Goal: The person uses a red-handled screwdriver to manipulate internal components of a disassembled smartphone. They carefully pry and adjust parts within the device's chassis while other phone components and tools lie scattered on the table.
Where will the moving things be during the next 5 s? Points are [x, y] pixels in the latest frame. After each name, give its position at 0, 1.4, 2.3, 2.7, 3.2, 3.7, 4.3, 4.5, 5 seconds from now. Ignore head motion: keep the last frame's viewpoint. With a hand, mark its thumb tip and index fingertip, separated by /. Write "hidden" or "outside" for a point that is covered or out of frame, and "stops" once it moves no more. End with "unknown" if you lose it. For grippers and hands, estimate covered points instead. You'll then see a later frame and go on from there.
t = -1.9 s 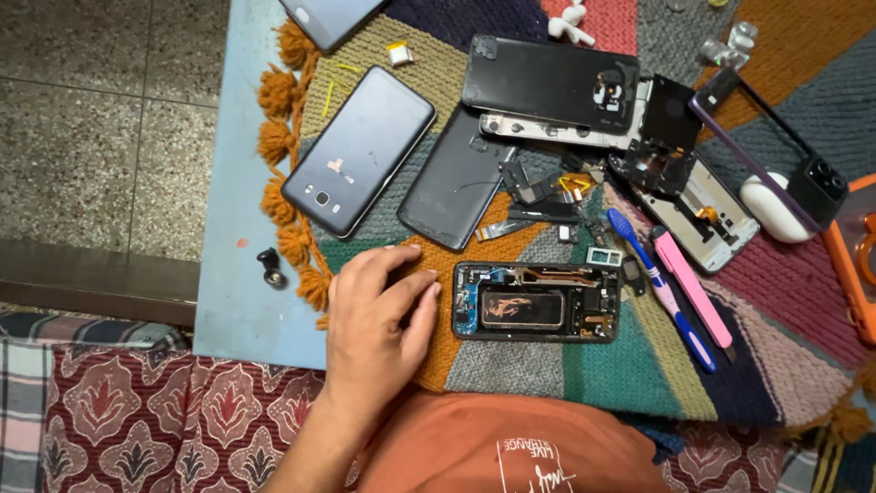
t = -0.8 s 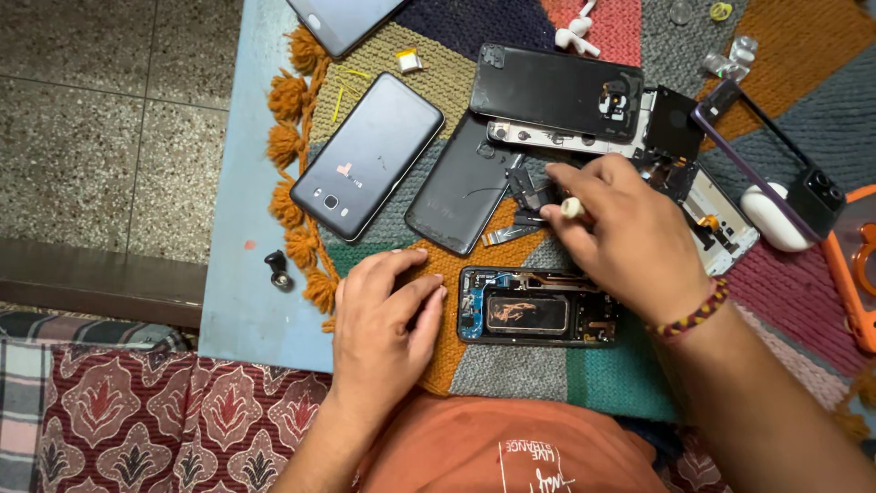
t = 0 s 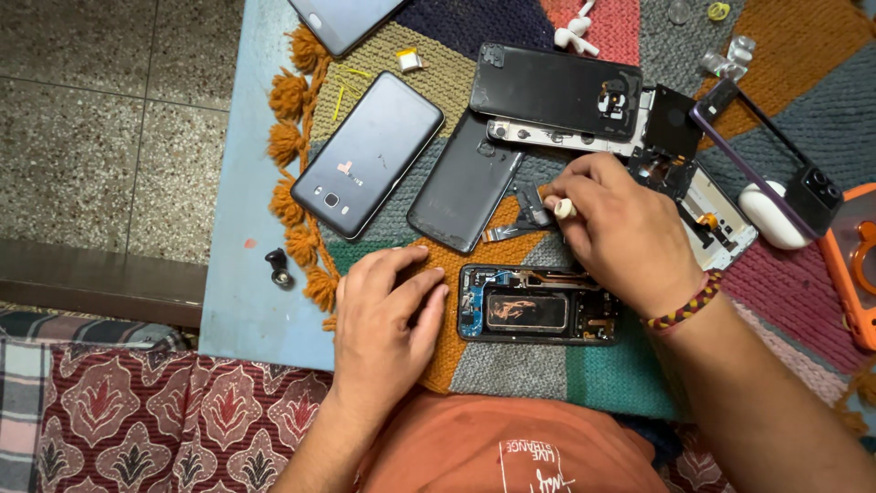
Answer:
red-handled screwdriver with cream cap: [565, 210] [623, 200] [584, 299] [581, 334] [601, 304] [579, 271] [542, 283] [545, 285] [535, 304]
small black plastic cover plate: [534, 205] [564, 179] [516, 332] [508, 344] [517, 328] [508, 288] [491, 287] [492, 287] [485, 288]
left hand: [441, 294]/[437, 272] [447, 301]/[446, 282] [504, 359]/[501, 313] [483, 330]/[480, 301] [485, 347]/[482, 322] [457, 330]/[457, 309] [473, 326]/[474, 302] stops
right hand: [555, 215]/[550, 192] [585, 187]/[591, 166] [535, 320]/[529, 303] [541, 358]/[521, 328] [546, 330]/[540, 307] [532, 284]/[523, 267] [512, 294]/[504, 269] [515, 304]/[507, 269] [506, 299]/[504, 275]

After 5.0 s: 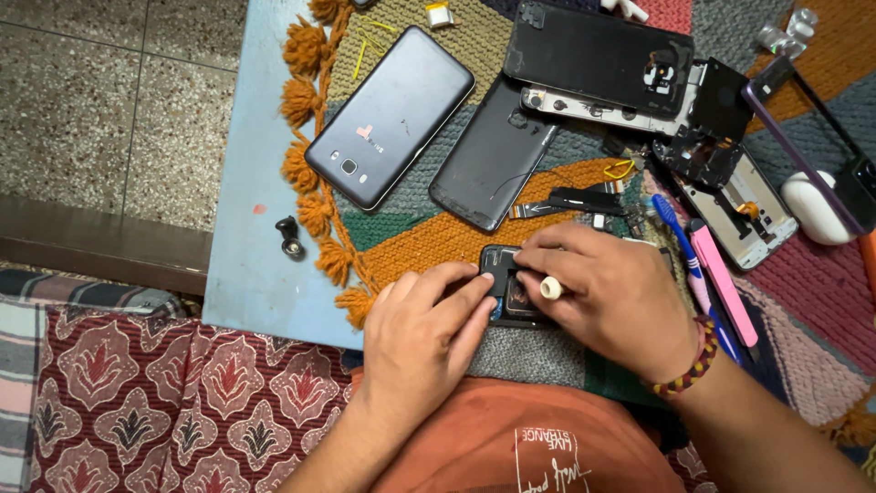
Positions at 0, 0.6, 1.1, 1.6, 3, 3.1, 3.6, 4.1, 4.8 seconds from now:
red-handled screwdriver with cream cap: [553, 289] [547, 298] [614, 288] [580, 288] [552, 309] [556, 312] [560, 294] [559, 288] [547, 305]
small black plastic cover plate: [502, 270] [500, 270] [520, 263] [516, 263] [509, 263] stops
left hand: [489, 306]/[490, 278] [492, 311]/[485, 280] [497, 323]/[496, 270] [499, 312]/[497, 276] [494, 306]/[492, 280] [496, 307]/[494, 280] [508, 296]/[493, 282] [506, 297]/[488, 225] [512, 293]/[500, 262]
right hand: [523, 282]/[522, 257] [519, 285]/[516, 261] [570, 292]/[577, 250] [543, 286]/[549, 261] [550, 302]/[525, 262] [560, 307]/[525, 265] [534, 284]/[539, 245] [532, 290]/[548, 255] [531, 297]/[527, 262]

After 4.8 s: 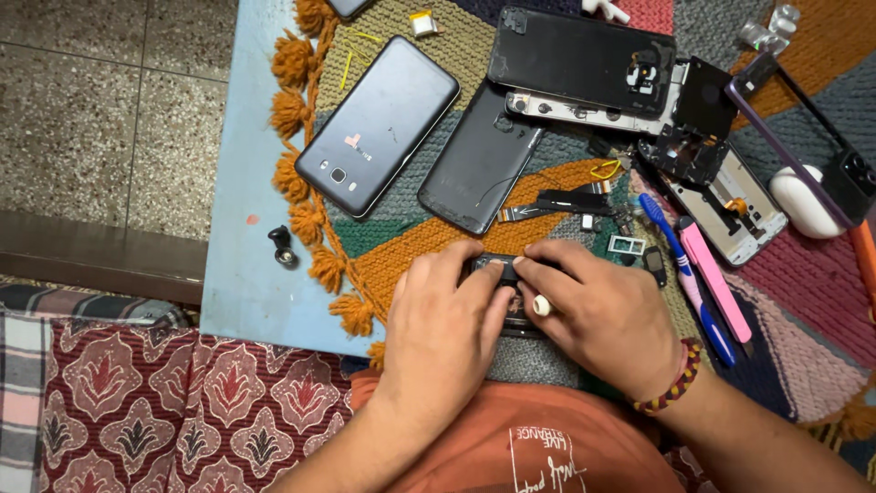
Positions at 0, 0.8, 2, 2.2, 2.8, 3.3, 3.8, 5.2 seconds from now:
red-handled screwdriver with cream cap: [542, 305] [568, 333] [567, 302] [569, 293] [584, 304] [597, 301] [585, 302] [576, 280]
small black plastic cover plate: [504, 270] [504, 287] [502, 276] [511, 264] [510, 272] [515, 256] [510, 263] [497, 261]
left hand: [507, 295]/[494, 264] [510, 301]/[516, 274] [454, 301]/[453, 266] [460, 304]/[456, 258] [471, 307]/[467, 265] [483, 307]/[478, 267] [494, 301]/[494, 269] [463, 271]/[472, 265]
right hand: [526, 299]/[521, 264] [532, 310]/[534, 279] [538, 290]/[532, 266] [539, 277]/[542, 260] [544, 283]/[552, 269] [549, 276]/[561, 266] [541, 287]/[550, 271] [542, 282]/[544, 253]

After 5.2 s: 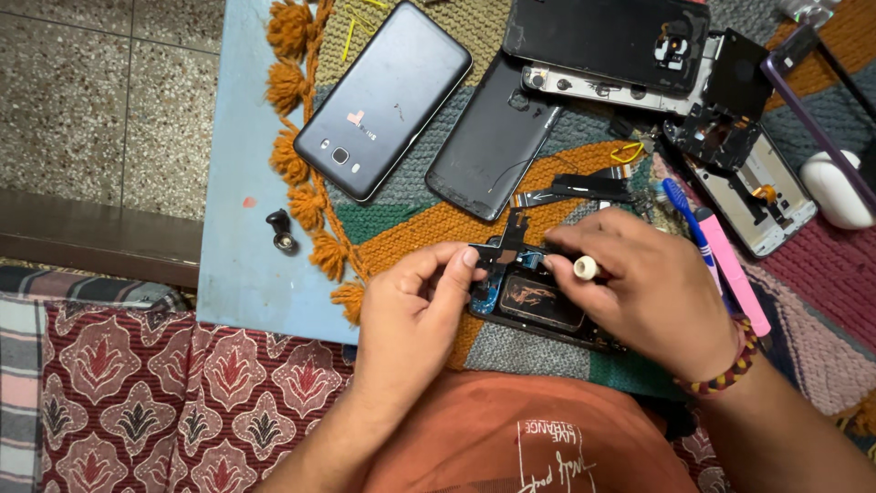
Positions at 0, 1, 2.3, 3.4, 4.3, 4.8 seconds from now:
red-handled screwdriver with cream cap: [587, 268] [572, 293] [589, 285] [586, 287] [584, 315] [628, 305]
small black plastic cover plate: [505, 248] [512, 251] [517, 251] [519, 252] [540, 261] [540, 259]
left hand: [469, 258]/[479, 251] [491, 281]/[490, 259] [493, 284]/[489, 264] unknown
right hand: [551, 270]/[554, 240] [541, 278]/[546, 260] [550, 273]/[563, 257] [551, 272]/[562, 261] [554, 297]/[563, 282] [585, 290]/[594, 266]

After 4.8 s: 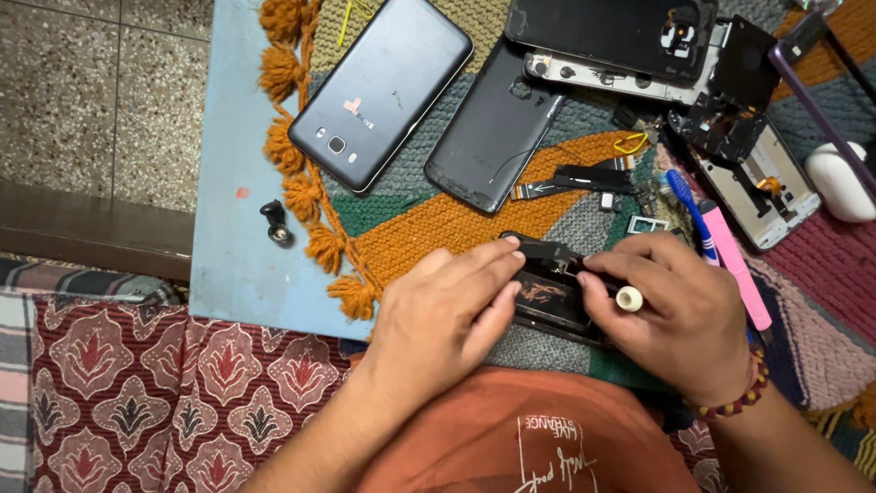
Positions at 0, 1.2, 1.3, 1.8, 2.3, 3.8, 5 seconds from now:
red-handled screwdriver with cream cap: [628, 299] [589, 293] [595, 291] [592, 288] [597, 286] [589, 298] [580, 304]
small black plastic cover plate: [541, 252] hidden hidden [528, 319] stops
left hand: [513, 295]/[517, 260] [512, 345]/[529, 329] [513, 355]/[530, 337] [520, 301]/[525, 262] [517, 295]/[523, 249] [517, 307]/[532, 261] [526, 297]/[534, 265]
right hand: [585, 284]/[594, 259] [552, 268]/[565, 256] [554, 270]/[568, 254] [560, 264]/[569, 250] [559, 268]/[571, 250] [556, 279]/[565, 267] [553, 288]/[558, 272]

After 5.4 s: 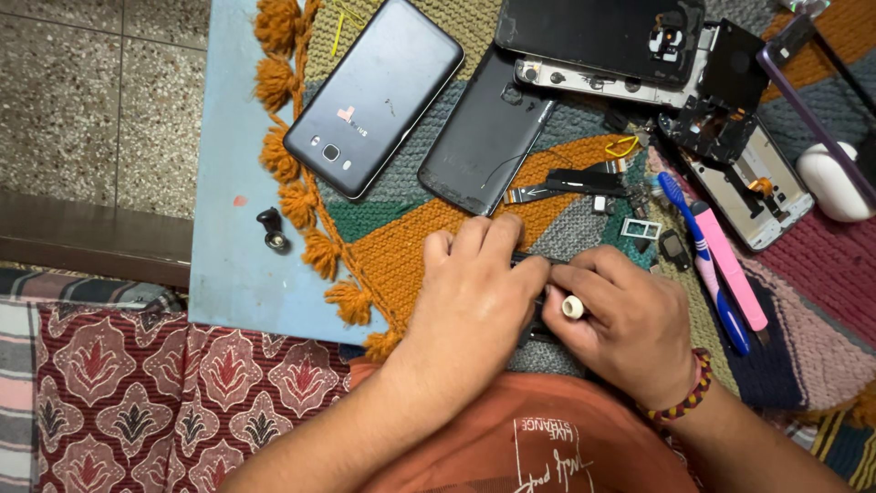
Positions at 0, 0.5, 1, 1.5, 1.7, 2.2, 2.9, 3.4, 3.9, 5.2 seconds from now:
red-handled screwdriver with cream cap: [574, 307] [578, 303] [611, 299] [608, 302] [599, 323] [571, 353] [569, 359] [573, 359] [567, 351] [629, 249]
small black plastic cover plate: [522, 322] [522, 322] [522, 322] hidden hidden hidden [530, 333] [519, 330] [518, 341] [531, 265]
open phone chassis with blue circuit board: [541, 301] [543, 303] [554, 303] [555, 304] [553, 302] [566, 299] [568, 300] [566, 299] [567, 301] [560, 311]
left hand: [537, 292]/[538, 271] [535, 298]/[536, 273] [517, 303]/[528, 278] [527, 304]/[534, 270] [522, 302]/[531, 275] [526, 305]/[532, 275] [522, 308]/[532, 283] [503, 310]/[518, 283] [487, 332]/[503, 303] [480, 326]/[486, 300]
right hand: [549, 294]/[554, 275] [553, 291]/[559, 276] [575, 290]/[579, 268] [575, 291]/[577, 271] [563, 315]/[569, 295] [539, 354]/[545, 319] [539, 354]/[544, 324] [539, 354]/[546, 324] [535, 354]/[539, 313] [568, 255]/[558, 241]

